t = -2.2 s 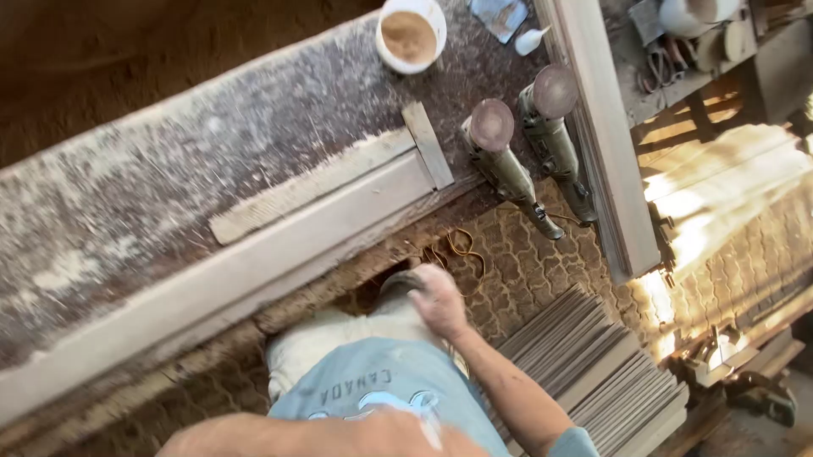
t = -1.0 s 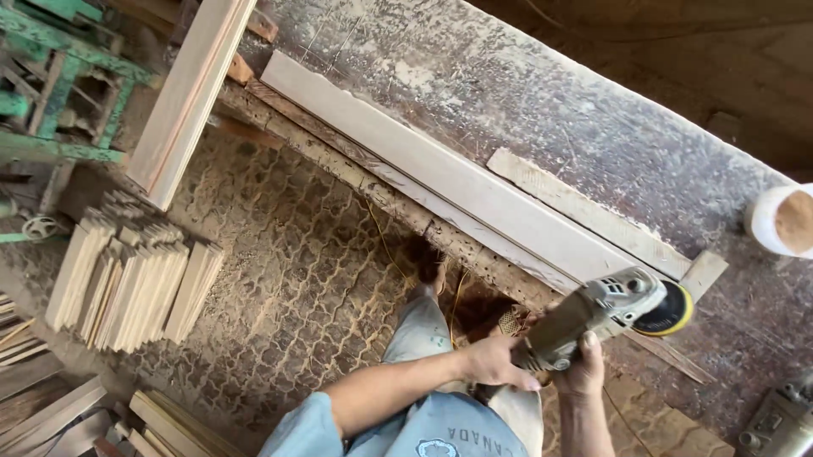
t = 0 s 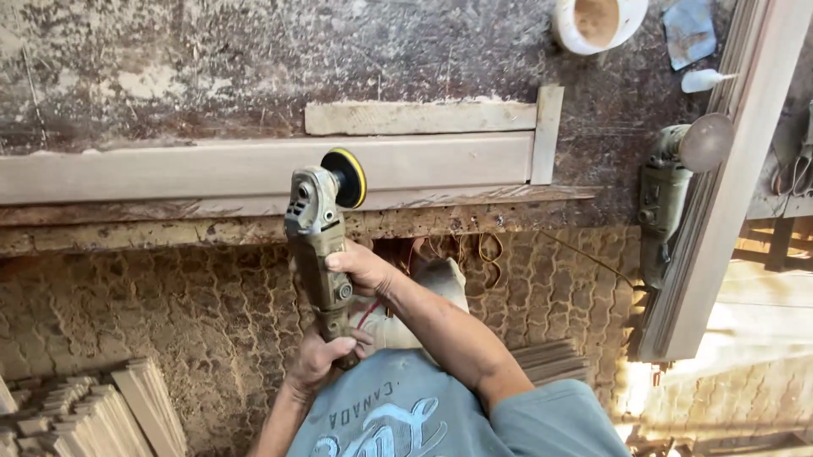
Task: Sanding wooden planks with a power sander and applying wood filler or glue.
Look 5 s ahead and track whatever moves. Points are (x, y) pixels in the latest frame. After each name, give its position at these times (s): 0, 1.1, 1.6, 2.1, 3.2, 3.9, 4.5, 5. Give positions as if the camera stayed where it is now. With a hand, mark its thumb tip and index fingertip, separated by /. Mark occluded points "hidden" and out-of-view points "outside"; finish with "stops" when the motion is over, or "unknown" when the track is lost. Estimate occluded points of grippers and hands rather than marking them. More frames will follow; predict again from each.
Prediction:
olive power sander with yellow-rimmed disc: (320, 248) (367, 232) (437, 227) (472, 222) outside outside (487, 205) (77, 242)
left hand: (358, 341)/(367, 342) (357, 298)/(378, 327) (418, 290)/(411, 310) (443, 282)/(433, 284) outside/(25, 324) (58, 306)/(94, 337) (451, 261)/(440, 269) (126, 299)/(152, 331)
right hand: (324, 266)/(311, 245) (348, 260)/(355, 238) (413, 244)/(417, 229) (438, 239)/(437, 224) outside (22, 270)/(36, 250) (484, 206)/(475, 199) (112, 260)/(121, 240)

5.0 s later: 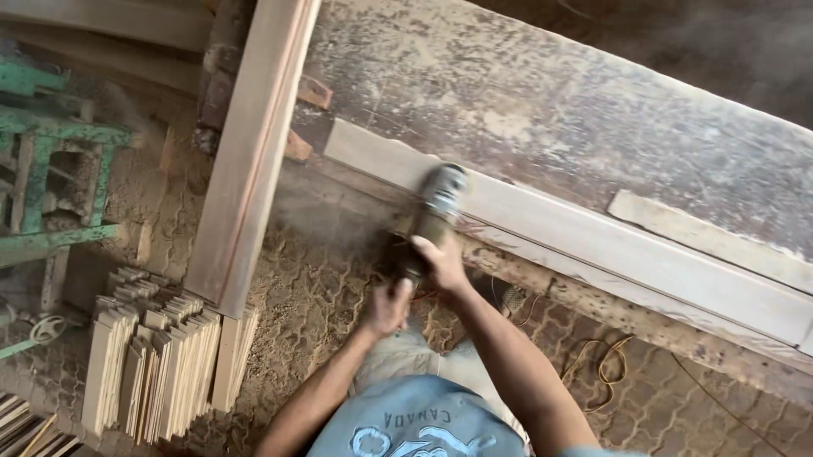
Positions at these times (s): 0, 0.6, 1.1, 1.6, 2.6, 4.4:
olive power sander with yellow-rimmed disc: (432, 222) (402, 235) (740, 361) outside outside outside
long pale wooden plank: (565, 235) (565, 235) (565, 235) (565, 235) (552, 351) hidden
left hand: (412, 277)/(411, 313) (382, 295)/(400, 332) (697, 403)/(662, 397) outside/(726, 444) (559, 330)/(540, 324) unknown
right hand: (413, 240)/(418, 226) (372, 259)/(386, 247) (720, 362)/(711, 345) outside (709, 346)/(697, 328) outside

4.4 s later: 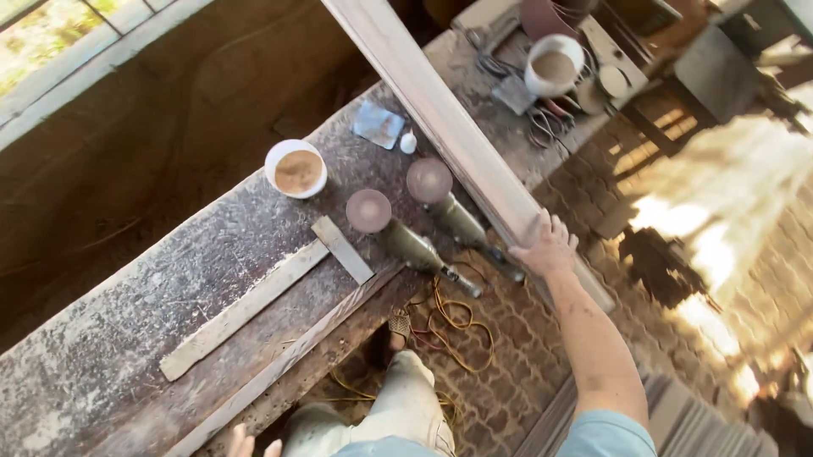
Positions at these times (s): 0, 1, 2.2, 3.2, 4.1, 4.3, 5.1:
olive power sander with yellow-rimmed disc: (404, 241) (404, 241) (404, 241) (328, 315) (240, 437) (238, 441) (217, 439)
long pale wooden plank with pinkish streak: (457, 140) (168, 345) (153, 442) (165, 435) stops
right hand: (513, 250)/(547, 211) (405, 368)/(372, 321) (308, 374)/(306, 351) (304, 348)/(304, 330) (238, 449)/(240, 439) (239, 456)/(241, 438) outside/(235, 438)

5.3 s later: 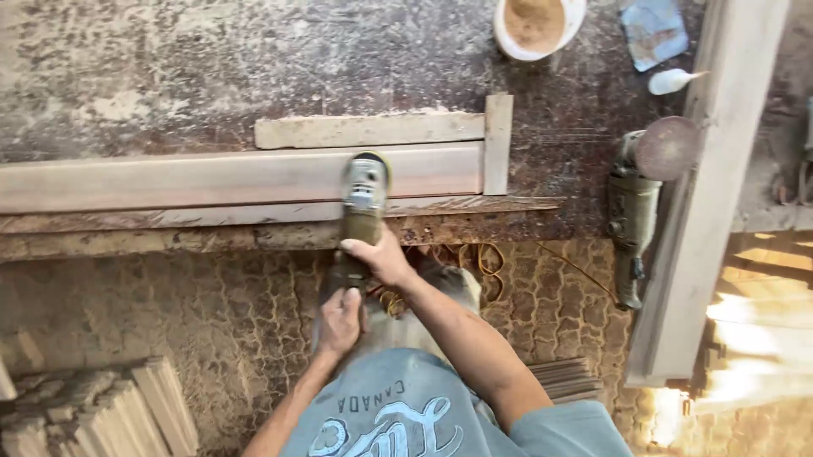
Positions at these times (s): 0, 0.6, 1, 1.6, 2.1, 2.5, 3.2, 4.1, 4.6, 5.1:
olive power sander with yellow-rimmed disc: (361, 222) (275, 213) outside outside (199, 222) (442, 214) outside (410, 231) (222, 263) (172, 274)
left hand: (356, 290)/(363, 312) (258, 280)/(263, 298) (27, 302)/(63, 325) outside/(16, 325) (200, 294)/(211, 315) (385, 271)/(383, 280) (10, 319)/(50, 335) (365, 298)/(359, 303) (231, 321)/(251, 349) (217, 358)/(218, 336)
right hand: (339, 247)/(350, 225) (256, 233)/(270, 227) outside outside (162, 248)/(186, 232) (429, 223)/(425, 216) outside (382, 233)/(385, 235) (193, 294)/(203, 271) (116, 340)/(169, 291)

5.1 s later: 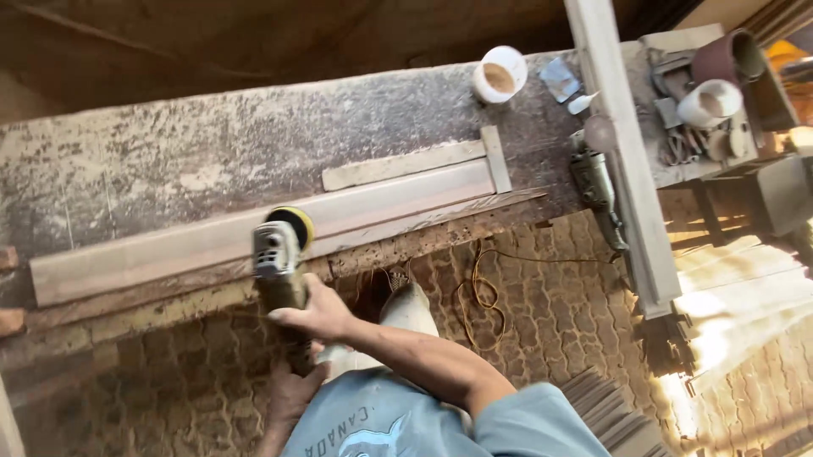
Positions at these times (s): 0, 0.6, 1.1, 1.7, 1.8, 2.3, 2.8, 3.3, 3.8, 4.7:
olive power sander with yellow-rimmed disc: (282, 282) (542, 177) (559, 159) (559, 164) stops
long pale wooden plank with pinkish streak: (260, 231) (298, 214) (321, 225) (318, 260) (254, 278) hidden hidden hidden hidden hidden
long pale wooden plank with edge blemish: (622, 133) (622, 133) (622, 133) (622, 133) (622, 133) (622, 133) (622, 133) (618, 109) (654, 75) (290, 16)
left hand: (325, 364)/(316, 349) (343, 212)/(319, 203) (347, 209)/(325, 223) (362, 288)/(325, 283) (283, 301)/(270, 295) outside/(20, 247) unknown
right hand: (276, 317)/(293, 287) (527, 199)/(552, 188) (550, 173)/(574, 153) (329, 199)/(335, 214) (277, 207)/(280, 215) (362, 273)/(371, 262) (513, 267)/(520, 263) (609, 207)/(649, 186) (656, 208)/(702, 181) (458, 282)/(464, 262)

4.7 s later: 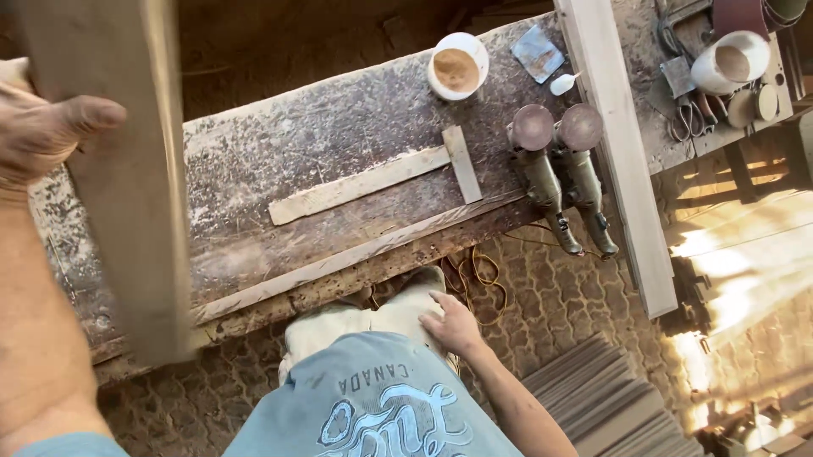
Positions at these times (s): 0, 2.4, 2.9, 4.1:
long pale wooden plank with edge blemish: (114, 127) (251, 262) stops
small white glue bottle: (561, 84) (566, 54) (447, 283) (266, 269)
left hand: (125, 113)/(111, 72) (453, 333)/(443, 332) (470, 293)/(446, 293) (273, 266)/(274, 284)
right hand: (422, 317)/(431, 291) (551, 63)/(559, 47) (452, 298)/(438, 283) (436, 122)/(438, 121)

